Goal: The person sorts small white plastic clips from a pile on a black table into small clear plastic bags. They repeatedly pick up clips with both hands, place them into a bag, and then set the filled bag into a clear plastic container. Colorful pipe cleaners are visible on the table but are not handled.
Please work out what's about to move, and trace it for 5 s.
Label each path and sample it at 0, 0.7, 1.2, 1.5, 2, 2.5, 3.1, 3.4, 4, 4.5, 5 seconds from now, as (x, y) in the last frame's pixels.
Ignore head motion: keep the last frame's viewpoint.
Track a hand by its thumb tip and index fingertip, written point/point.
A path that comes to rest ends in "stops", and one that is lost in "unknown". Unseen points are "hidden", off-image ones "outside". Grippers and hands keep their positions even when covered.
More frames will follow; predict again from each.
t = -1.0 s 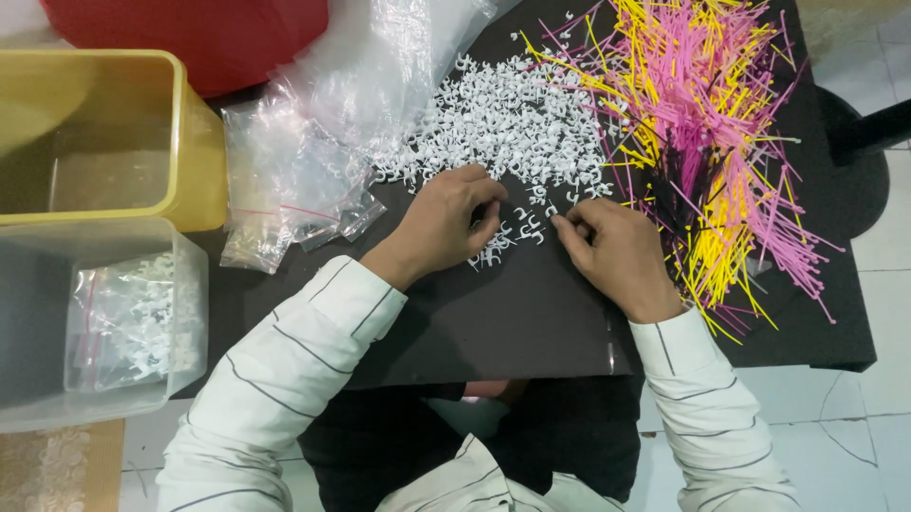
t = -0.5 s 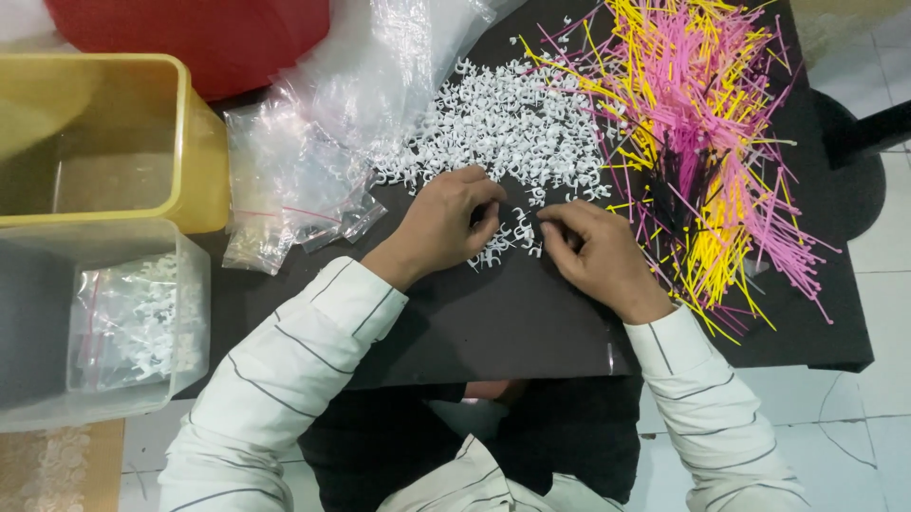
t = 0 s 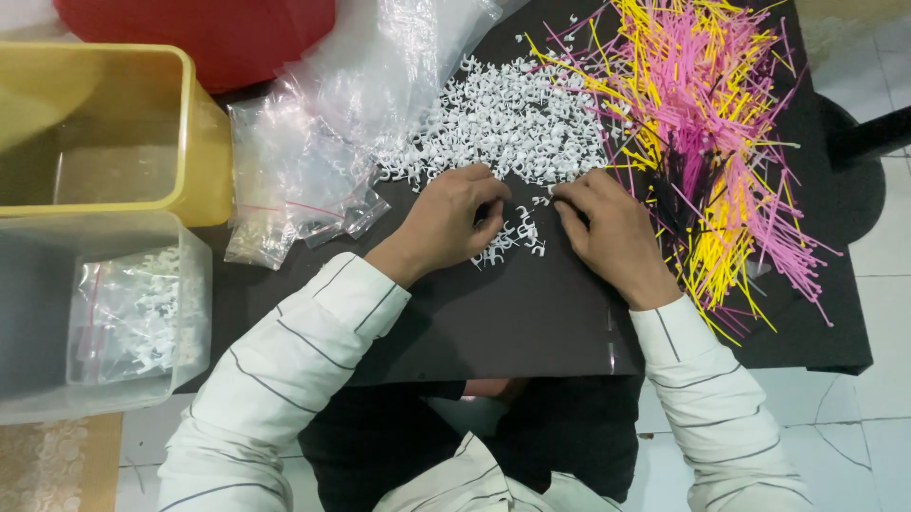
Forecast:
left hand: (497, 207)/(506, 200) (497, 206)/(507, 197) (471, 260)/(485, 213) (481, 263)/(488, 215) (497, 273)/(489, 209) (505, 253)/(489, 202) (496, 231)/(492, 200) (495, 230)/(490, 201) (493, 274)/(486, 206) (497, 271)/(492, 220) (509, 254)/(492, 211)
right hand: (560, 203)/(552, 193) (541, 220)/(536, 215) (544, 253)/(521, 215) (546, 249)/(525, 209) (544, 244)/(524, 217) (561, 220)/(546, 203) (554, 179)/(548, 168) (554, 168)/(550, 157) (523, 280)/(506, 208) (511, 271)/(500, 219) (510, 267)/(498, 223)

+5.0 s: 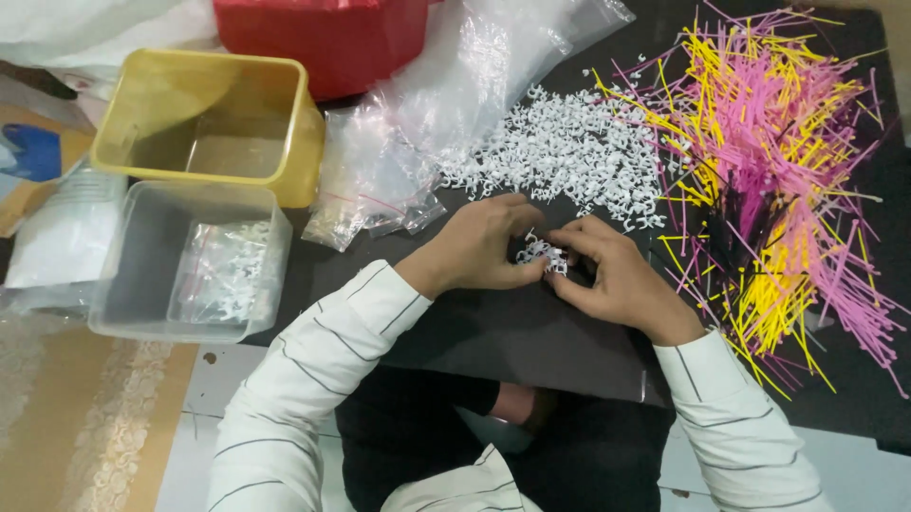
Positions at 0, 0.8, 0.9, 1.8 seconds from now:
small clear plastic zip bag: hidden hidden (371, 200) (528, 156)
left hand: (550, 265)/(540, 224) (376, 212)/(396, 173) (379, 195)/(392, 179) (502, 141)/(510, 143)
right hand: (550, 278)/(544, 236) (553, 274)/(553, 242) (552, 274)/(552, 242) (566, 169)/(553, 137)

